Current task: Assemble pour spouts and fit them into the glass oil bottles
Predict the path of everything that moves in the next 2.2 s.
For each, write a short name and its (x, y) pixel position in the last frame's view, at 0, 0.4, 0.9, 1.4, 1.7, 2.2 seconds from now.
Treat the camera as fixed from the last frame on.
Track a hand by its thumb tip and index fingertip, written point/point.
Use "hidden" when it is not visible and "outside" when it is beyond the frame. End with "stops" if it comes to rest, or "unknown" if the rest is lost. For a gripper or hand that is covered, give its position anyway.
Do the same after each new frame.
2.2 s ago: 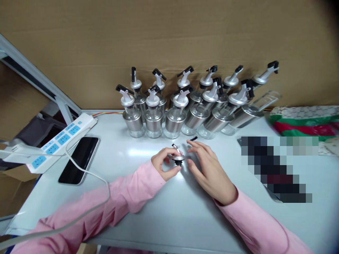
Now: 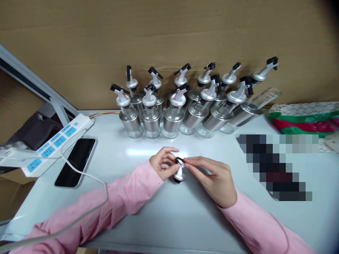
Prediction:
silver pour spout with black stopper: (179, 173) (178, 170) (178, 170) (178, 170) (180, 168) (190, 163)
left hand: (182, 168)/(178, 152) (179, 164)/(175, 149) (180, 163)/(175, 155) (180, 163)/(177, 157) (181, 161)/(174, 158) (184, 167)/(176, 160)
right hand: (187, 165)/(185, 166) (185, 165)/(182, 166) (184, 165)/(183, 167) (184, 164)/(183, 167) (179, 170)/(181, 164) (192, 169)/(184, 155)

